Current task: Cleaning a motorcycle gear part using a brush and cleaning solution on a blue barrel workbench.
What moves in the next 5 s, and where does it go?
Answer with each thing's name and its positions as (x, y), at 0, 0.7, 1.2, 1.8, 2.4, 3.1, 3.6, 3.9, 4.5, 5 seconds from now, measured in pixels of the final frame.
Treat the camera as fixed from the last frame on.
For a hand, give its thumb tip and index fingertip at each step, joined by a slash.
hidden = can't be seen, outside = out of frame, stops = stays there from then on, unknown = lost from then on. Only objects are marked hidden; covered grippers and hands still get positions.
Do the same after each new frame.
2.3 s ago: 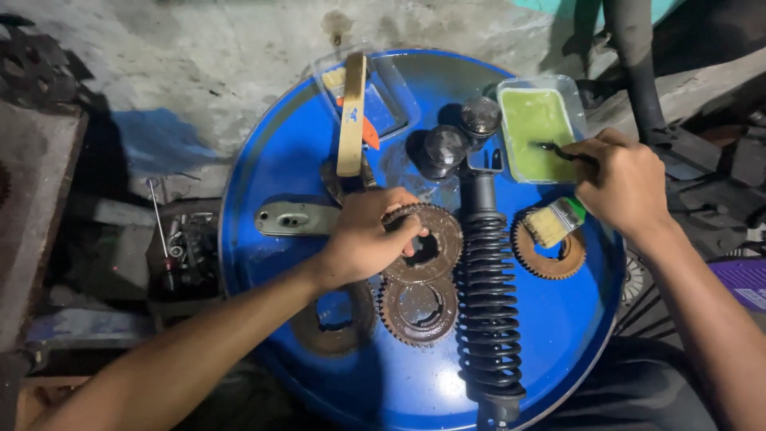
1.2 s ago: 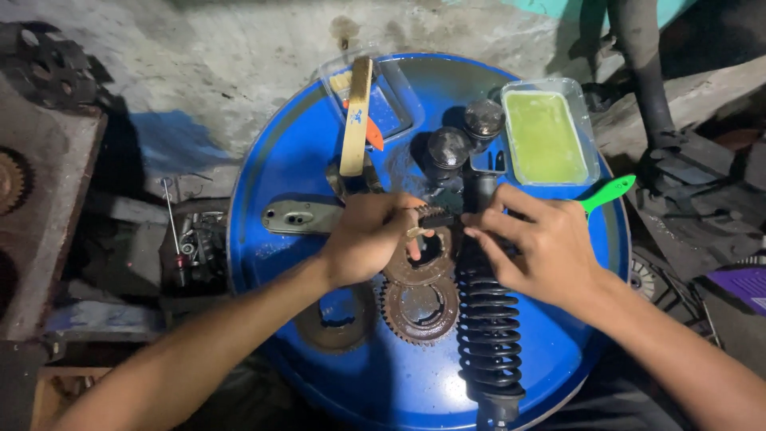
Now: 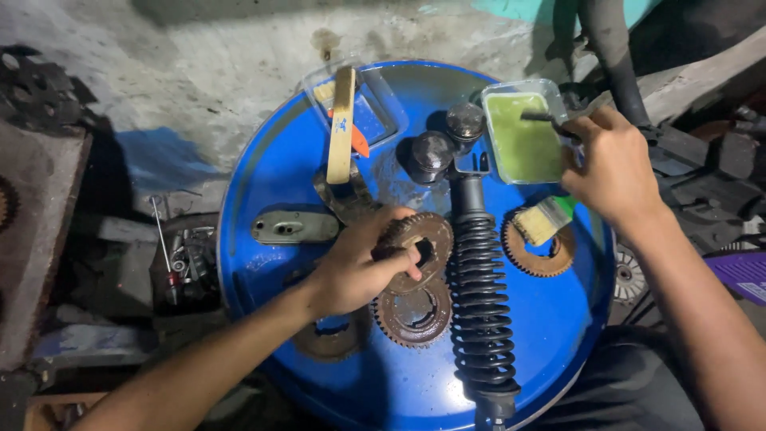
small black wire brush: (558, 126) (550, 121) (530, 132) (543, 144) (552, 175) (549, 168) (558, 158) (556, 141) (541, 118) (544, 142)
left hand: (416, 252)/(422, 233) (415, 256)/(409, 226) (409, 255)/(416, 226) (416, 257)/(411, 232) (416, 254)/(413, 223) (414, 252)/(409, 219) (412, 251)/(409, 219) (411, 250)/(407, 215) stops
right hand: (570, 154)/(564, 125) (580, 138)/(560, 116) (549, 144)/(531, 136) (570, 151)/(551, 144) (562, 184)/(555, 172) (564, 163)/(579, 171) (572, 154)/(632, 187) (579, 144)/(580, 144) (559, 126)/(547, 124) (577, 150)/(543, 137)

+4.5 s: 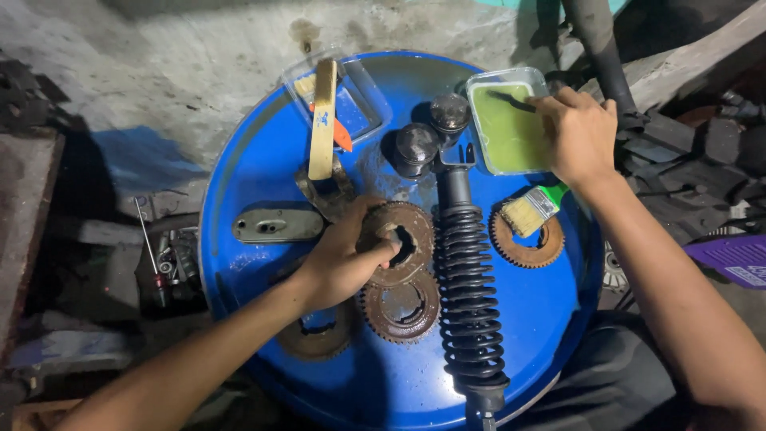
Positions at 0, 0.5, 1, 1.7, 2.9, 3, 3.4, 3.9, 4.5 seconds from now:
small black wire brush: (529, 107) (532, 131) (536, 153) (542, 156) (542, 149) (543, 149) (548, 142) (448, 211) (453, 218)
left hand: (394, 243)/(389, 208) (398, 242)/(390, 206) (396, 240)/(393, 209) (395, 243)/(393, 213) (397, 240)/(395, 208) (397, 240)/(394, 209) (398, 239)/(396, 213) (369, 196)/(397, 212) (386, 207)/(397, 199)
right hand: (547, 114)/(535, 112) (565, 138)/(531, 125) (569, 154)/(540, 146) (569, 150)/(545, 153) (559, 150)/(560, 156) (560, 149)/(553, 152) (566, 141)/(561, 144) (471, 216)/(458, 208) (482, 224)/(477, 222)

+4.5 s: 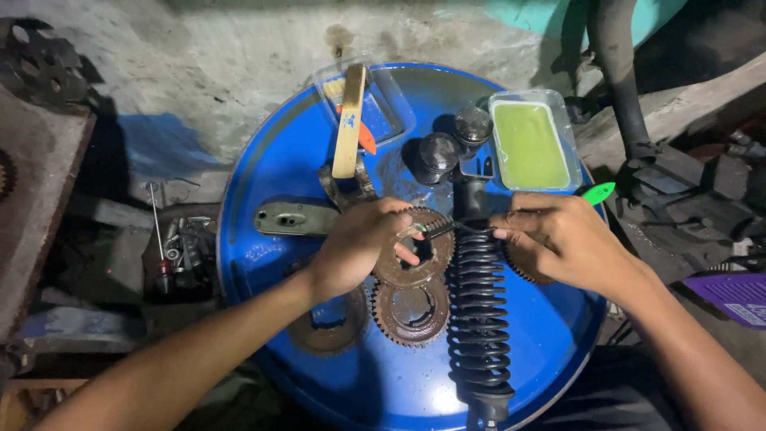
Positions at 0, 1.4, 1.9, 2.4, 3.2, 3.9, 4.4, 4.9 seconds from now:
rusty toothed gear: (413, 245) (407, 255) (406, 255) (408, 257) (419, 254) (341, 248) (359, 255) (421, 238)
small black wire brush: (472, 227) (473, 234) (468, 234) (471, 233) (473, 236) (504, 222) (512, 221) (511, 220)
left hand: (408, 211)/(416, 206) (391, 244)/(422, 221) (406, 230)/(421, 215) (408, 256)/(415, 223) (410, 229)/(421, 229) (328, 269)/(385, 246) (371, 233)/(432, 247) (393, 203)/(398, 214)
right hand: (499, 235)/(494, 233) (504, 245)/(491, 230) (501, 243)/(489, 226) (503, 242)/(489, 225) (504, 245)/(494, 235) (534, 233)/(523, 229) (540, 230)/(528, 228) (536, 227)/(527, 223)

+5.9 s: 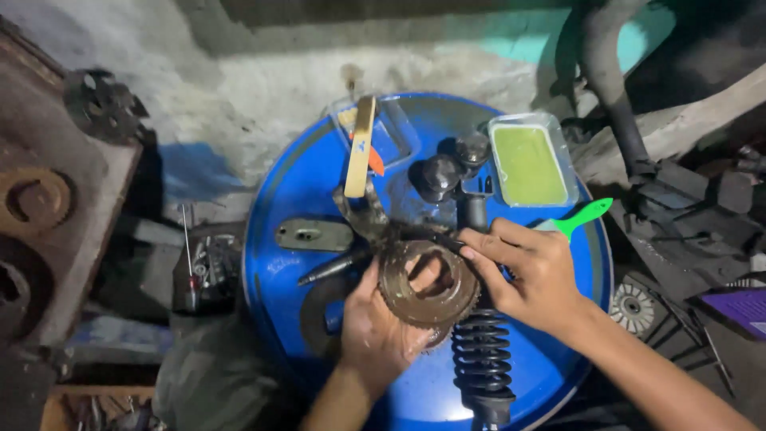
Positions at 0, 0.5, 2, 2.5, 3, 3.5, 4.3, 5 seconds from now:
rusty toothed gear: (429, 278) (430, 266) (409, 257) (412, 264) (410, 265) (409, 264) (408, 262) (406, 269)
small black wire brush: (450, 242) (452, 231) (423, 234) (413, 269) (427, 239) (410, 275) (409, 268) (418, 246)
left hand: (387, 248)/(434, 241) (383, 252)/(431, 235) (404, 214)/(438, 226) (410, 224)/(448, 237) (403, 220)/(444, 229) (408, 214)/(444, 236) (404, 225)/(442, 229) (405, 230)/(440, 237)
right hand: (468, 247)/(458, 238) (484, 242)/(457, 226) (444, 240)/(434, 235) (441, 269)/(416, 262) (451, 247)/(435, 243) (431, 281)/(420, 275) (444, 268)/(417, 264) (454, 248)/(426, 236)

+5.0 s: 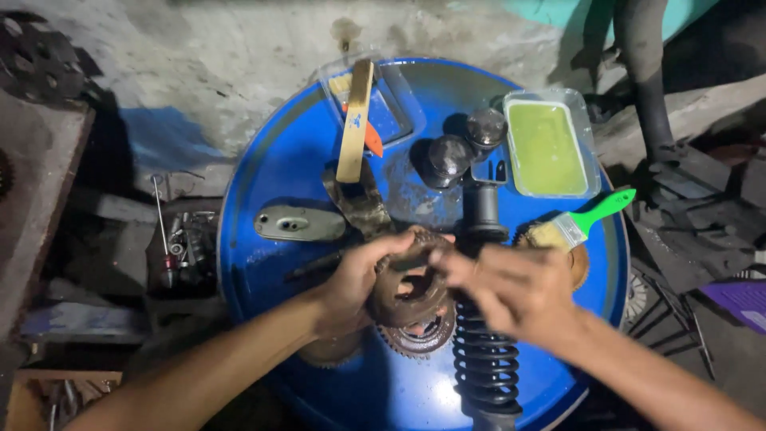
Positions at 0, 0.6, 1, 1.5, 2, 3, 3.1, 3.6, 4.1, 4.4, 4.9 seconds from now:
small black wire brush: (429, 259) (415, 291) (419, 271) (424, 268) (414, 282) (416, 290) (413, 291) (430, 252) (430, 247) (411, 293) (410, 304)
left hand: (411, 235)/(451, 243) (420, 225)/(456, 252) (413, 220)/(441, 243) (399, 209)/(459, 244) (398, 216)/(451, 247) (436, 237)/(455, 261) (435, 221)/(460, 263) (414, 212)/(453, 245) (408, 217)/(455, 244) (410, 219)/(453, 246) (412, 210)/(443, 228)
right hand: (471, 262)/(439, 248) (439, 295)/(423, 284) (444, 289)/(425, 274) (454, 282)/(435, 268) (446, 287)/(419, 271) (442, 302)/(426, 287) (436, 303)/(422, 290) (448, 274)/(436, 263) (451, 265)/(432, 249) (435, 297)/(422, 287) (439, 312)/(424, 298)

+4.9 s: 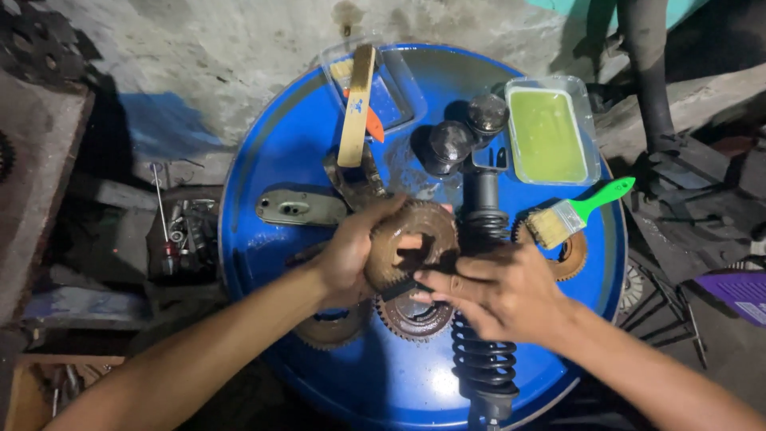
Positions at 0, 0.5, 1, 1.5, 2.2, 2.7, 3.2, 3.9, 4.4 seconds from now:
rusty toothed gear: (410, 248) (398, 228) (404, 225) (419, 259) (416, 263) (416, 264) (419, 272) (413, 277) (420, 270)
small black wire brush: (412, 285) (429, 258) (405, 270) (452, 232) (437, 256) (440, 253) (452, 243) (428, 280) (438, 260)
left hand: (414, 192)/(445, 212) (390, 170)/(407, 195) (371, 178)/(437, 182) (408, 210)/(460, 217) (420, 224)/(437, 231) (412, 232)/(453, 225) (417, 236)/(454, 251) (427, 239)/(459, 235) (427, 241)/(452, 229)
right hand: (440, 292)/(425, 280) (458, 270)/(443, 261) (429, 283)/(413, 264) (465, 242)/(458, 234) (448, 264)/(462, 263) (454, 261)/(460, 262) (466, 247)/(470, 242) (440, 279)/(442, 277) (451, 267)/(473, 285)

